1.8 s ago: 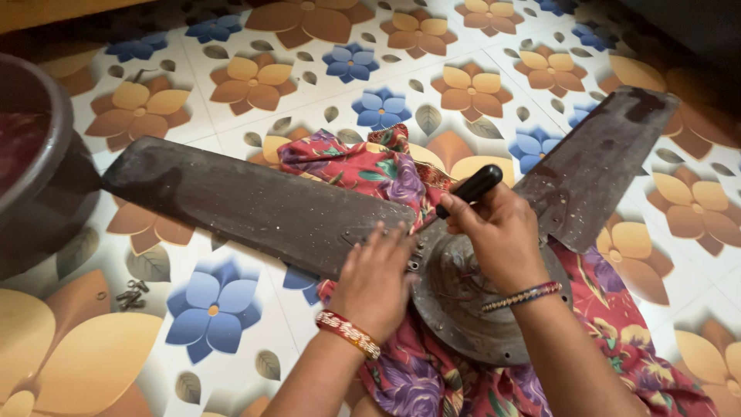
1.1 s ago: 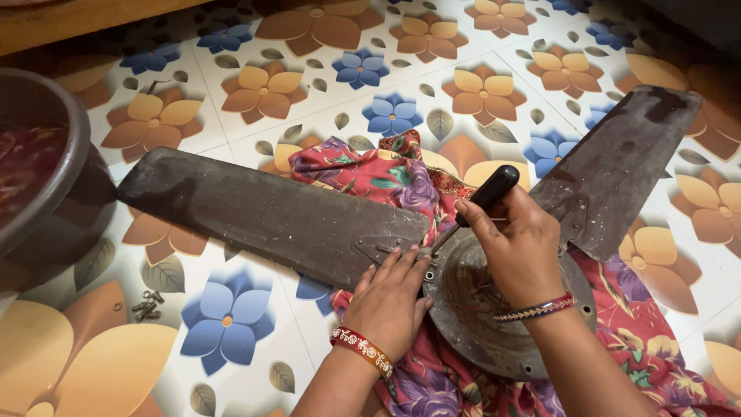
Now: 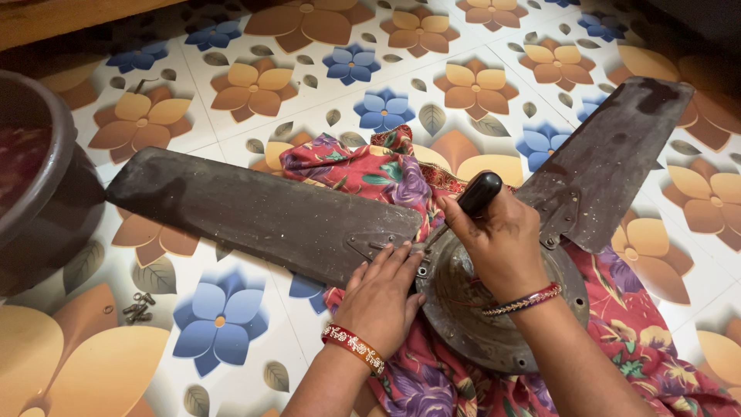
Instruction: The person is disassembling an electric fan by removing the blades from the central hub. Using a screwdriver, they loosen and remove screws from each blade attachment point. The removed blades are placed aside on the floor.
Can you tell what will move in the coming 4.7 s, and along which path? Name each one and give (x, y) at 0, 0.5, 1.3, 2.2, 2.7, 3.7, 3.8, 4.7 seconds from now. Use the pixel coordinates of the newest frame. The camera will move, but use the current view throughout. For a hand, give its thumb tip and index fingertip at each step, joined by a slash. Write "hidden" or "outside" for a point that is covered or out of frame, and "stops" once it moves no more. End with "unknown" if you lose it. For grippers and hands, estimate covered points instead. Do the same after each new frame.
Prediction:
right hand: (442, 203)/(466, 207) (442, 203)/(469, 207) (437, 207)/(463, 210) (443, 222)/(441, 196) (455, 199)/(478, 152) (456, 198)/(480, 171) (453, 200)/(477, 174) (455, 198)/(473, 175)

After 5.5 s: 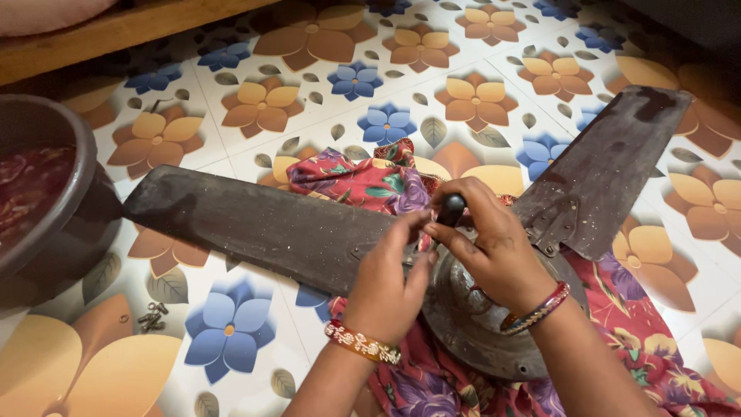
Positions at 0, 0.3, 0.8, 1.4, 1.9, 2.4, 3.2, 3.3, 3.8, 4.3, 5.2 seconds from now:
black-handled screwdriver: (447, 218) (446, 209) (425, 215) (410, 211) (411, 212) (414, 213) (413, 219) (400, 217) (395, 221) (405, 220) (415, 216)
left hand: (430, 253)/(423, 213) (434, 234)/(434, 196) (434, 218)/(425, 188) (414, 208)/(404, 181) (416, 210)/(409, 188) (422, 212)/(417, 171) (440, 215)/(405, 204) (421, 206)/(381, 209) (402, 203)/(379, 170) (405, 209)/(404, 178) (426, 223)/(416, 192)
right hand: (431, 231)/(438, 200) (437, 229)/(446, 197) (445, 247)/(442, 216) (465, 266)/(445, 240) (462, 267)/(441, 241) (463, 280)/(435, 252) (457, 280)/(429, 243) (455, 279)/(424, 239) (421, 245)/(423, 221) (433, 229)/(424, 212) (432, 237)/(425, 214)

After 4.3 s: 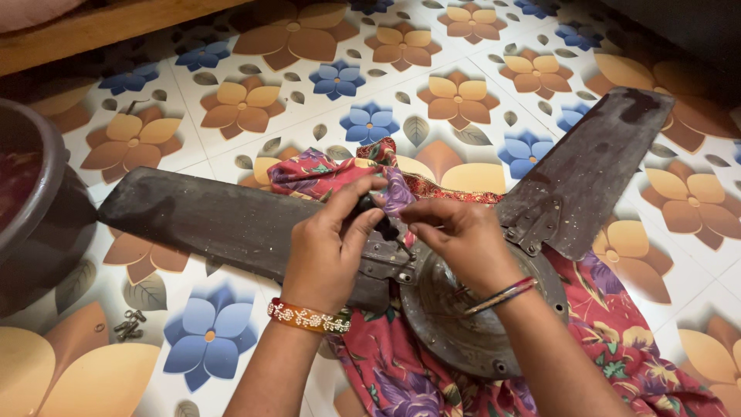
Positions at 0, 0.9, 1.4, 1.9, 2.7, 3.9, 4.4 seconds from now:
black-handled screwdriver: (380, 221) (391, 217) (407, 215) (422, 208) (435, 194) (424, 191) (421, 193)
left hand: (380, 211)/(378, 178) (401, 224)/(389, 193) (414, 228)/(409, 192) (399, 214)/(389, 188) (424, 242)/(422, 229) (417, 243)/(418, 232) (418, 245)/(417, 234)
right hand: (411, 230)/(403, 213) (410, 238)/(403, 215) (412, 237)/(406, 216) (418, 221)/(420, 197) (431, 205)/(449, 167) (425, 215)/(424, 185) (426, 218)/(425, 184)

